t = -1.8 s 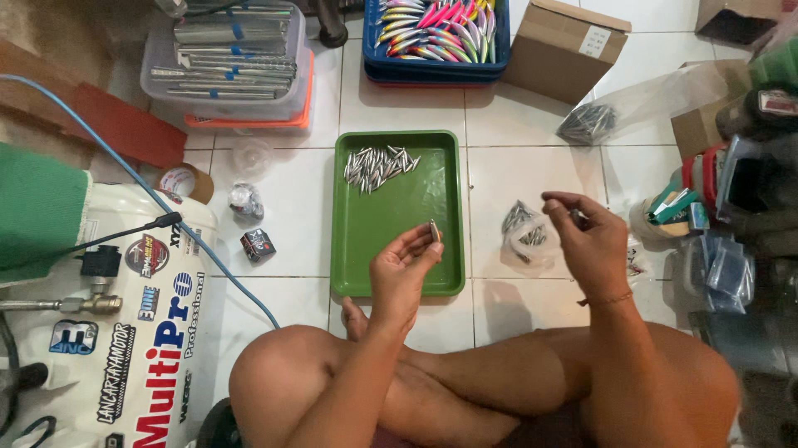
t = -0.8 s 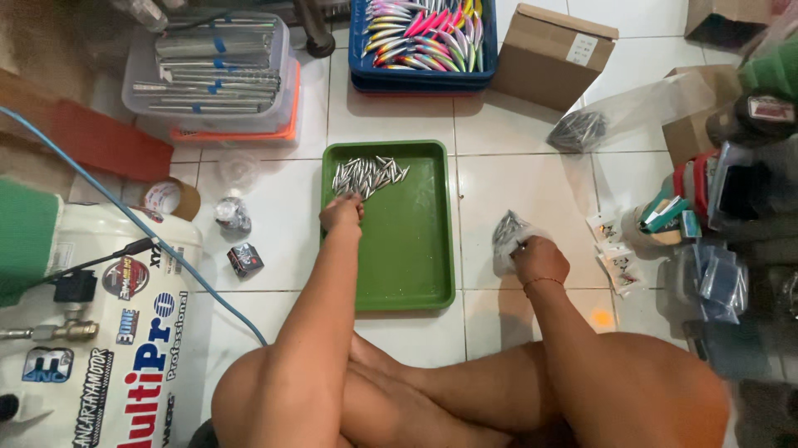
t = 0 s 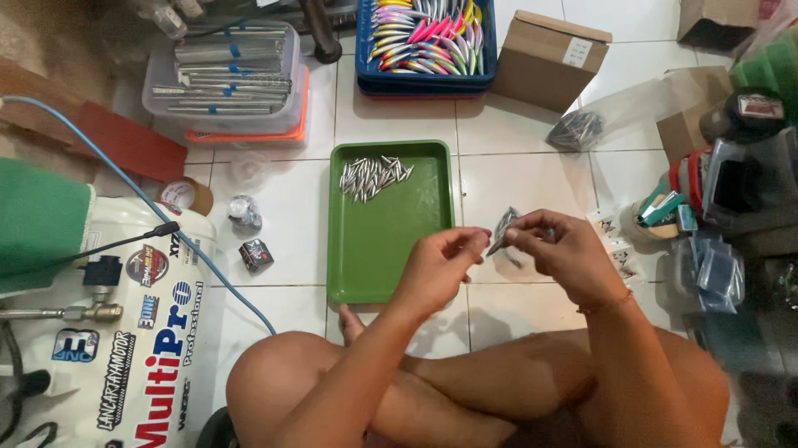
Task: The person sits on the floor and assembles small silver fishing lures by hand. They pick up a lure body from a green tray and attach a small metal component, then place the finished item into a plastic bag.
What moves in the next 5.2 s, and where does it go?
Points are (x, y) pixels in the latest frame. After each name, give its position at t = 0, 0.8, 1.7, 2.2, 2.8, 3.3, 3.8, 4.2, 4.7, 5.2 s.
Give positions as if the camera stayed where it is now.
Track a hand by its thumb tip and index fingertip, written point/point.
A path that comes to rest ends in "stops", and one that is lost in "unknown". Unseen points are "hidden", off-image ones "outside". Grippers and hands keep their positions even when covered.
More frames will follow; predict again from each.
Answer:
small silver lure body: (496, 246) (453, 259) (452, 267) (453, 265) (450, 258) (449, 258) (448, 259) (450, 260) (453, 268) (451, 260)
thin dark metal hand tool: (544, 234) (467, 253) (463, 266) (462, 266) (459, 252) (463, 254) (459, 259) (460, 260) (462, 267) (462, 259)
left hand: (484, 240)/(486, 234) (450, 258)/(454, 257) (452, 262)/(454, 266) (452, 258)/(455, 262) (449, 261)/(453, 259) (445, 257)/(453, 258) (445, 257)/(448, 256) (448, 260)/(448, 261) (453, 269)/(452, 268) (450, 264)/(453, 265)
right hand: (512, 237)/(512, 227) (472, 252)/(459, 239) (466, 265)/(457, 260) (465, 264)/(457, 259) (465, 251)/(452, 242) (457, 254)/(455, 246) (464, 256)/(453, 250) (463, 258)/(453, 253) (460, 266)/(452, 261) (459, 257)/(450, 252)

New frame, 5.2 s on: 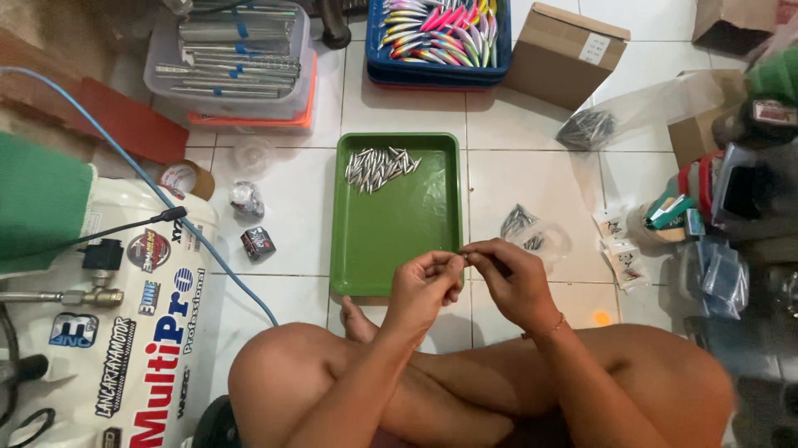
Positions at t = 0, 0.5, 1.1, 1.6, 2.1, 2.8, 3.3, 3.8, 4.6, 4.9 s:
small silver lure body: (463, 256) (457, 249) (461, 254) (458, 248) (459, 254) (457, 250) (444, 251) (445, 239) (457, 253) (459, 254)
thin dark metal hand tool: (474, 255) (470, 246) (473, 251) (470, 244) (477, 249) (470, 248) (489, 245) (479, 237) (470, 253) (470, 255)
left hand: (461, 260)/(464, 261) (455, 252)/(459, 250) (460, 256)/(464, 259) (454, 255)/(459, 257) (457, 256)/(456, 255) (457, 255)/(457, 249) (453, 255)/(448, 245) (445, 248)/(453, 243) (453, 251)/(459, 253) (459, 247)/(465, 253)
right hand: (471, 253)/(462, 247) (479, 244)/(463, 238) (468, 250)/(463, 241) (475, 243)/(465, 234) (469, 250)/(463, 243) (471, 249)/(462, 237) (471, 244)/(466, 235) (481, 242)/(473, 230) (469, 252)/(461, 243) (467, 259)/(460, 249)

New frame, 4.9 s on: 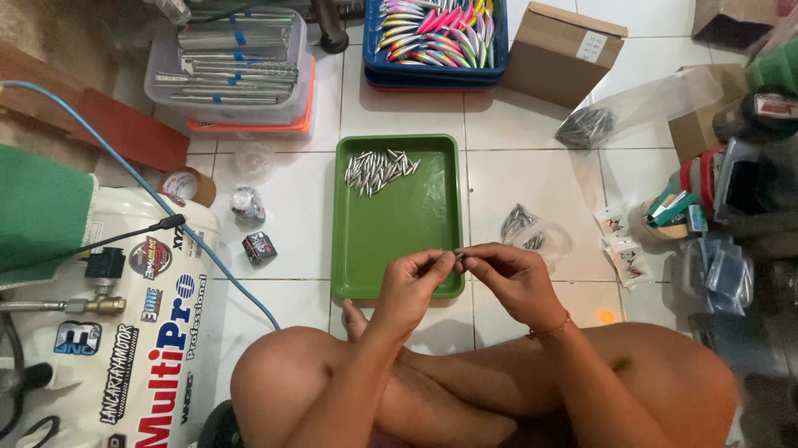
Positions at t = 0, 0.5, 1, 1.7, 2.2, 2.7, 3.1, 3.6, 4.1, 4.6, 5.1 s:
thin dark metal hand tool: (468, 256) (469, 265) (476, 242) (466, 254) (470, 263) (471, 263) (469, 254) (471, 249) (485, 251) (480, 256) (485, 252)
left hand: (457, 249)/(463, 254) (456, 265)/(460, 268) (441, 249)/(444, 250) (451, 254)/(453, 254) (457, 263)/(456, 264) (459, 263)/(457, 267) (454, 253)/(456, 257) (450, 253)/(450, 250) (458, 258)/(455, 258) (442, 250)/(448, 252) (446, 251)/(448, 243)
right hand: (465, 260)/(458, 250) (467, 264)/(459, 257) (473, 246)/(464, 233) (468, 253)/(459, 244) (470, 264)/(460, 256) (472, 263)/(461, 257) (473, 252)/(460, 243) (464, 253)/(458, 239) (469, 252)/(460, 249) (463, 262)/(456, 254) (465, 255)/(462, 248)

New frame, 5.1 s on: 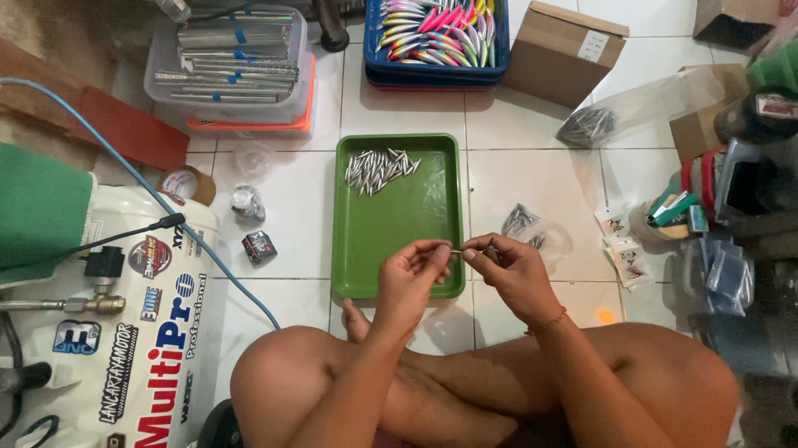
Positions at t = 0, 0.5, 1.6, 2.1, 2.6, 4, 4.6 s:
small silver lure body: (455, 253) (448, 246) (372, 184) hidden hidden hidden hidden
thin dark metal hand tool: (486, 251) (479, 258) (550, 224) (536, 236) (530, 238) (505, 275) (551, 225)
left hand: (447, 250)/(449, 242) (449, 250)/(447, 231) (375, 185)/(374, 186) (374, 193)/(375, 199) (384, 170)/(384, 174) (452, 252)/(464, 245) (541, 228)/(520, 246)
right hand: (466, 254)/(463, 247) (457, 260)/(454, 261) (544, 234)/(541, 234) (531, 246)/(532, 247) (522, 253)/(528, 249) (477, 271)/(469, 258) (541, 234)/(545, 220)

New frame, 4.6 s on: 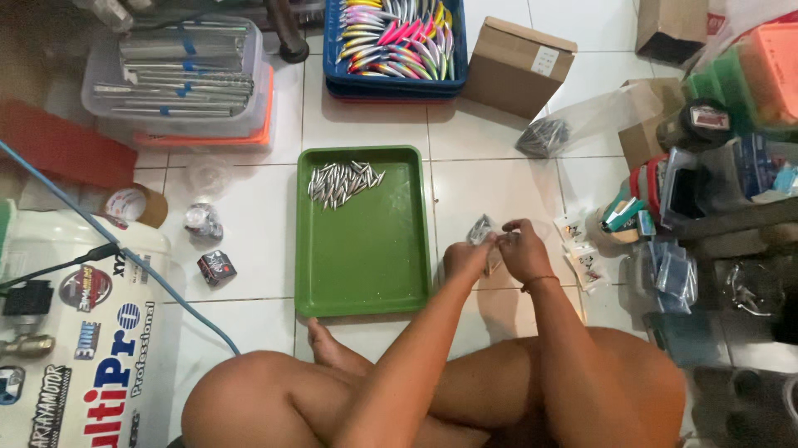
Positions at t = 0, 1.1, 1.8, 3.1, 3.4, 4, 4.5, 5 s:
small clear plastic bag of lures: (485, 239) (486, 240) (480, 238) (476, 243) (477, 252) stops
small silver lure body: hidden hidden hidden hidden (375, 267) (394, 261) (409, 258) (401, 255)
thin dark metal hand tool: (512, 234) (499, 242) (504, 235) (489, 242) (502, 234) (504, 238) (444, 260) (428, 298)
left hand: (503, 238)/(484, 255) (480, 253)/(482, 238) (473, 253)/(464, 231) (448, 214)/(448, 205) (387, 272)/(381, 240) (398, 265)/(401, 253) (402, 265)/(410, 260) (397, 262)/(400, 255)
right hand: (504, 243)/(507, 229) (483, 262)/(487, 249) (491, 239)/(487, 231) (478, 251)/(489, 246) (492, 246)/(501, 247) (498, 247)/(503, 249) (456, 260)/(439, 258) (423, 310)/(432, 298)

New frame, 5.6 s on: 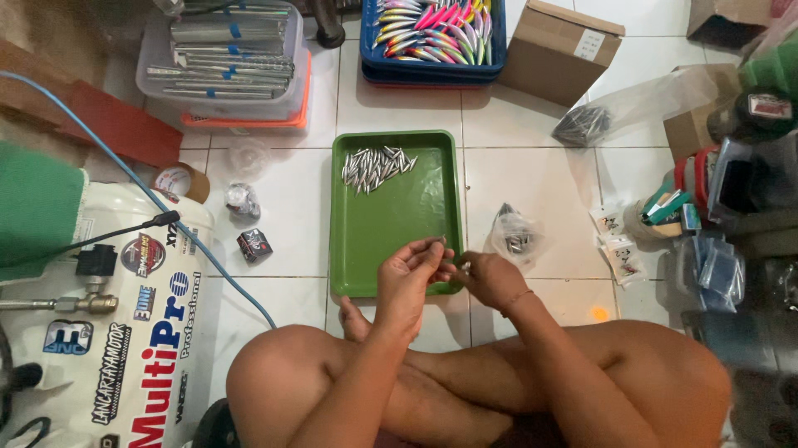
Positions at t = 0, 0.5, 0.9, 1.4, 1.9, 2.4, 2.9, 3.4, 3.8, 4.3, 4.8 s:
small silver lure body: (443, 243) (455, 247) (457, 248) (447, 245) (451, 247) (454, 251) (453, 249) (451, 248) (453, 253) (453, 262) (455, 255)
thin dark metal hand tool: (464, 266) (466, 245) (468, 246) (467, 236) (465, 243) (463, 250) (464, 243) (462, 250) (463, 253) (464, 260) (464, 251)
left hand: (440, 246)/(441, 241) (451, 252)/(453, 248) (457, 254)/(457, 253) (444, 252)/(448, 250) (445, 251)/(453, 254) (448, 254)/(454, 263) (444, 255)/(452, 257) (441, 251)/(450, 254) (447, 250)/(455, 254) (454, 261)/(456, 263) (455, 257)/(460, 261)
right hand: (452, 270)/(459, 268) (469, 249)/(458, 237) (467, 249)/(459, 239) (469, 237)/(460, 228) (466, 248)/(455, 234) (461, 249)/(454, 240) (466, 242)/(456, 234) (464, 249)/(452, 241) (465, 254)/(455, 247) (461, 257)/(453, 253) (462, 249)/(454, 244)

